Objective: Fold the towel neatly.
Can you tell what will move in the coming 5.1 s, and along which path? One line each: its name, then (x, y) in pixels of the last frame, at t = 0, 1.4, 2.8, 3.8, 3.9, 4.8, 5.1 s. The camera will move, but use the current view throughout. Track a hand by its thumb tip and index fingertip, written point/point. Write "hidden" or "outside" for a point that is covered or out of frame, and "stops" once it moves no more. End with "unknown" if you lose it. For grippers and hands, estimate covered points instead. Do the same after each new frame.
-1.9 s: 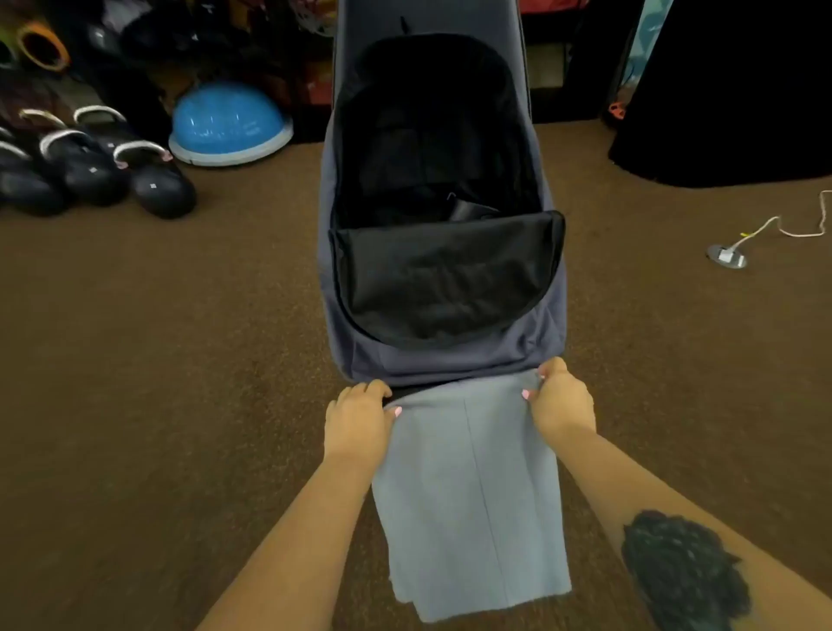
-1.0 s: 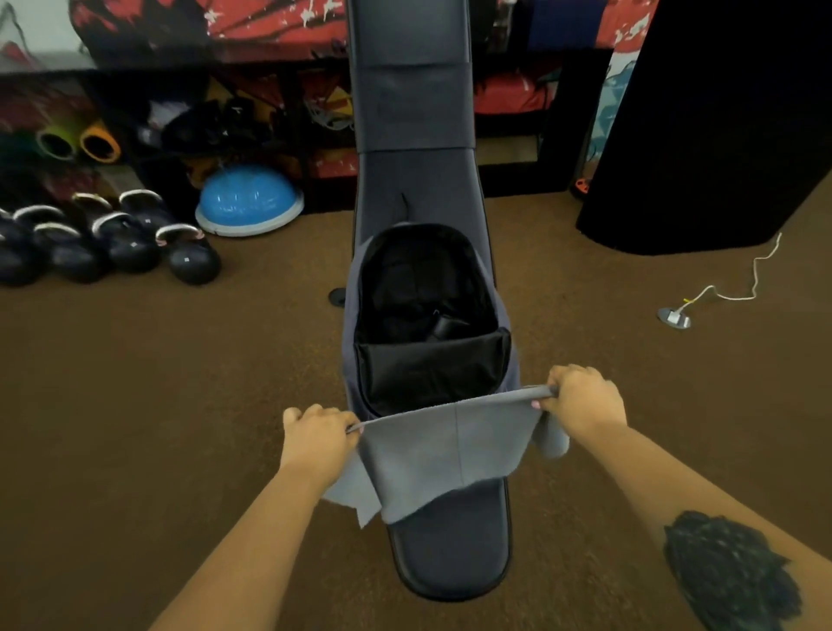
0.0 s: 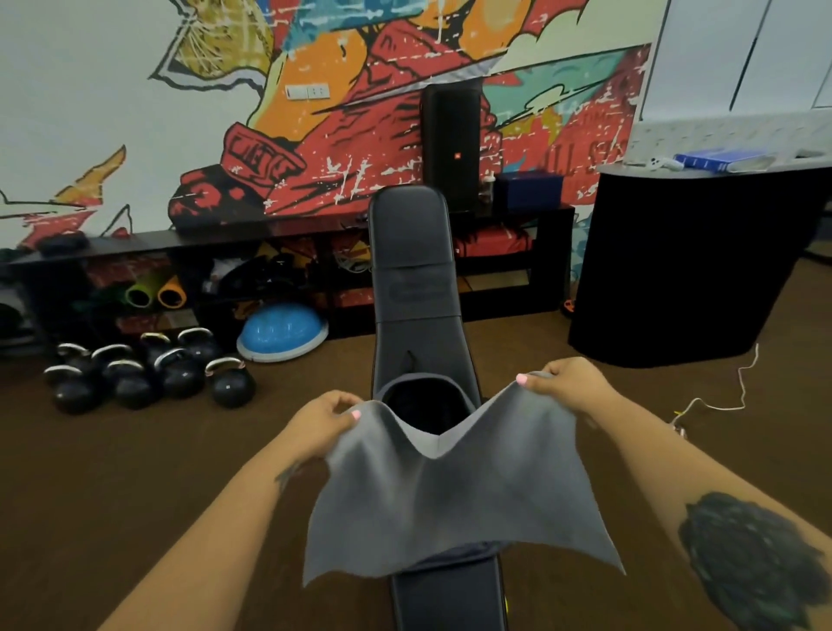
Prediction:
gray towel: (449, 494) (453, 476) (494, 410) (438, 441) (443, 448) (374, 375) (359, 372)
left hand: (359, 410)/(365, 403) (456, 363)/(445, 374) (422, 445)/(397, 438) (436, 383)/(431, 353) (448, 370)/(443, 358) (364, 267)/(375, 271) (327, 258)/(336, 259)
right hand: (516, 378)/(544, 394) (464, 359)/(449, 354) (524, 305)/(527, 306) (424, 356)/(424, 353) (421, 357)/(432, 350) (430, 422)/(442, 416) (451, 404)/(485, 381)

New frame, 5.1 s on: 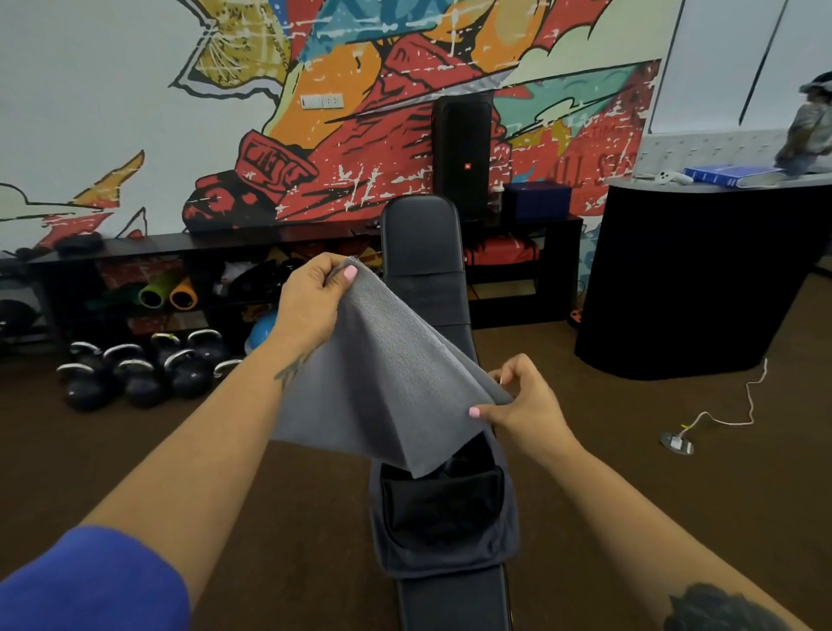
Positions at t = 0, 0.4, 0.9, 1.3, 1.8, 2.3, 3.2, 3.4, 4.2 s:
gray towel: (380, 377) (379, 364) (384, 371) (382, 381) (380, 379) (410, 418) (457, 564) (457, 572) outside
left hand: (352, 267)/(360, 268) (358, 255)/(369, 257) (385, 254)/(395, 255) (367, 258)/(379, 259) (352, 258)/(363, 259) (336, 300)/(348, 298) (380, 522)/(383, 518) (384, 548)/(390, 545) outside
right hand: (467, 411)/(501, 389) (463, 414)/(470, 391) (438, 433)/(454, 412) (454, 432)/(480, 419) (466, 422)/(500, 433) (523, 395)/(526, 381) (532, 529)/(538, 525) (523, 543)/(527, 539) outside

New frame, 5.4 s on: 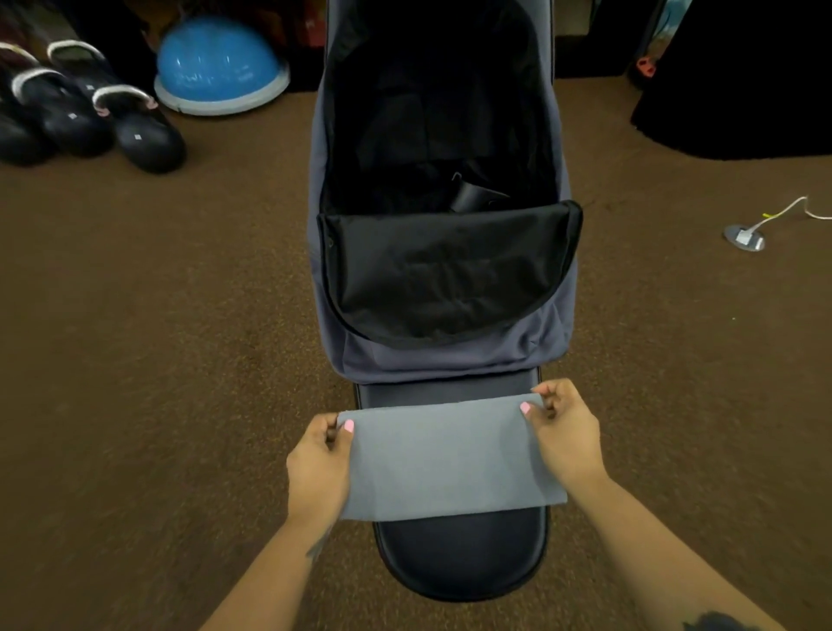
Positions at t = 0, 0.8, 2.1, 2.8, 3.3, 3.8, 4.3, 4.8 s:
gray towel: (445, 459) (442, 455) (449, 494) (464, 469) (471, 465) (475, 458) stops
left hand: (347, 418)/(351, 417) (429, 450)/(420, 405) (348, 562)/(421, 516) (437, 544)/(422, 479) (437, 457)/(420, 483) (440, 440)/(428, 437) (428, 450)/(414, 429) (471, 475)/(461, 414)
right hand: (526, 400)/(534, 394) (462, 451)/(469, 409) outside/(422, 556) (503, 457)/(504, 500) (512, 443)/(512, 476) (514, 430)/(523, 451) (501, 440)/(530, 422) (479, 470)/(487, 411)

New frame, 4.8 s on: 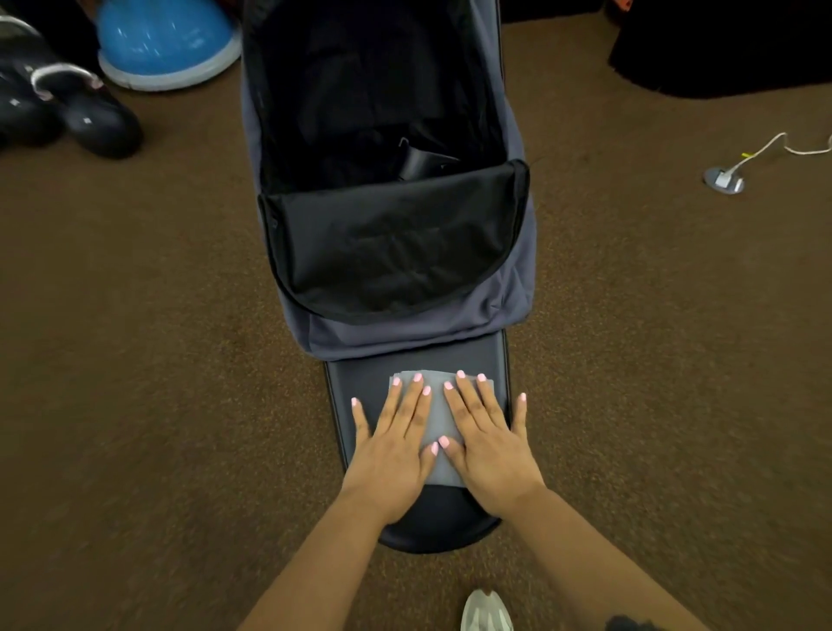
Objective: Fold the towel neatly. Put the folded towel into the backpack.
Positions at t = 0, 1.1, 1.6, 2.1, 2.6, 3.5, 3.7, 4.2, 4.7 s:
gray towel: (438, 423) (468, 415) (459, 169) (375, 16) (348, 40) (333, 173) (339, 166) (353, 119) (353, 118)
blue-gray backpack: (390, 180) (390, 180) (390, 180) (389, 175) (401, 201) (401, 177) (401, 172) (391, 172) (392, 171)
left hand: (435, 440)/(423, 383) (475, 379)/(470, 366) (408, 96)/(421, 76) (335, 123)/(329, 104) (368, 150)/(363, 153) (372, 172)/(370, 182) (373, 163)/(371, 169) (345, 106)/(351, 109) (346, 113)/(333, 96)
right hand: (444, 434)/(450, 378) (482, 428)/(465, 393) (468, 169)/(502, 134) (407, 8)/(409, 11) (391, 28)/(371, 33) (345, 155)/(340, 175) (353, 159)/(345, 170) (361, 109)/(364, 115) (410, 116)/(406, 112)

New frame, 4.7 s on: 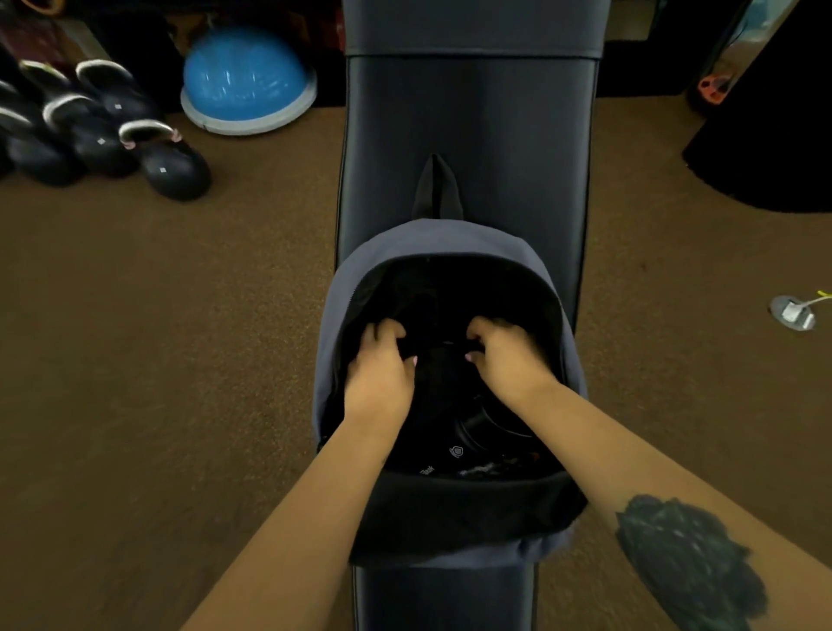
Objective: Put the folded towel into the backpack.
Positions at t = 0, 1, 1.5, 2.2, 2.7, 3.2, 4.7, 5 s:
rolled black belt: (487, 427) (466, 408) (412, 407) (416, 400) (419, 399) (426, 398) (422, 407) (422, 407)
patterned pouch with brown trim: (501, 466) hidden hidden (456, 470) (489, 416) (483, 412) (514, 403) (514, 403)
left hand: (412, 352)/(403, 329) (476, 466)/(449, 389) (440, 457)/(403, 369) (434, 418)/(408, 361) (433, 419)/(409, 361) (443, 412)/(415, 360) (416, 367)/(400, 338) (381, 390)/(393, 360)
right hand: (475, 349)/(472, 337) (457, 448)/(472, 379) (411, 448)/(403, 383) (484, 464)/(471, 454) (507, 403)/(496, 389) (493, 384)/(489, 380) (452, 341)/(473, 330) (480, 354)/(488, 351)

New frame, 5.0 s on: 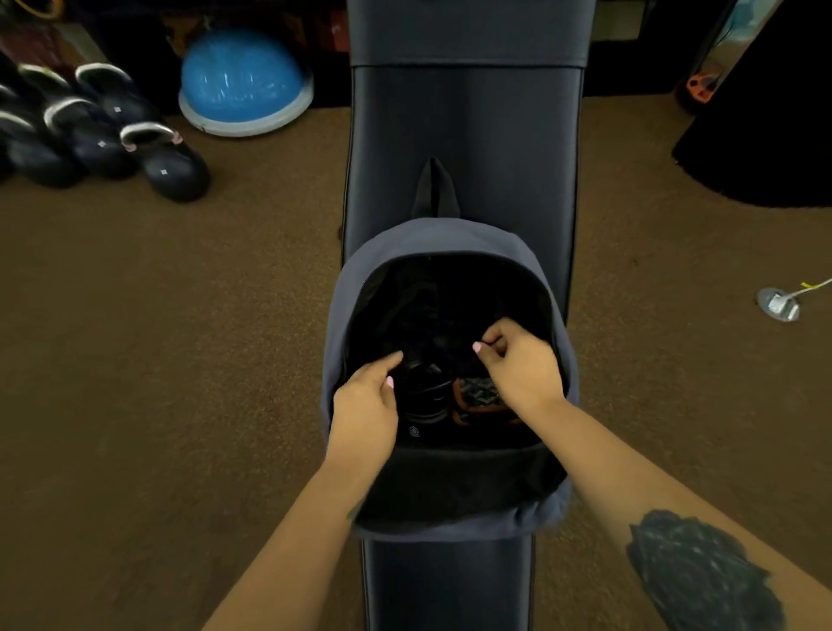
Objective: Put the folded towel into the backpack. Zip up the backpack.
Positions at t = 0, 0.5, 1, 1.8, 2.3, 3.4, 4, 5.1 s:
left hand: (388, 374)/(398, 347) (312, 453)/(313, 439) (324, 451)/(334, 450) (324, 422)/(332, 423) (319, 414)/(332, 416) (318, 427)/(328, 429) (327, 431)/(324, 427) (323, 340)/(322, 334)
right hand: (478, 341)/(485, 339) (444, 400)/(444, 400) (309, 439)/(343, 412) (356, 417)/(344, 404) (346, 451)/(328, 436) (319, 441)/(330, 417) (330, 379)/(347, 374) (348, 288)/(366, 296)

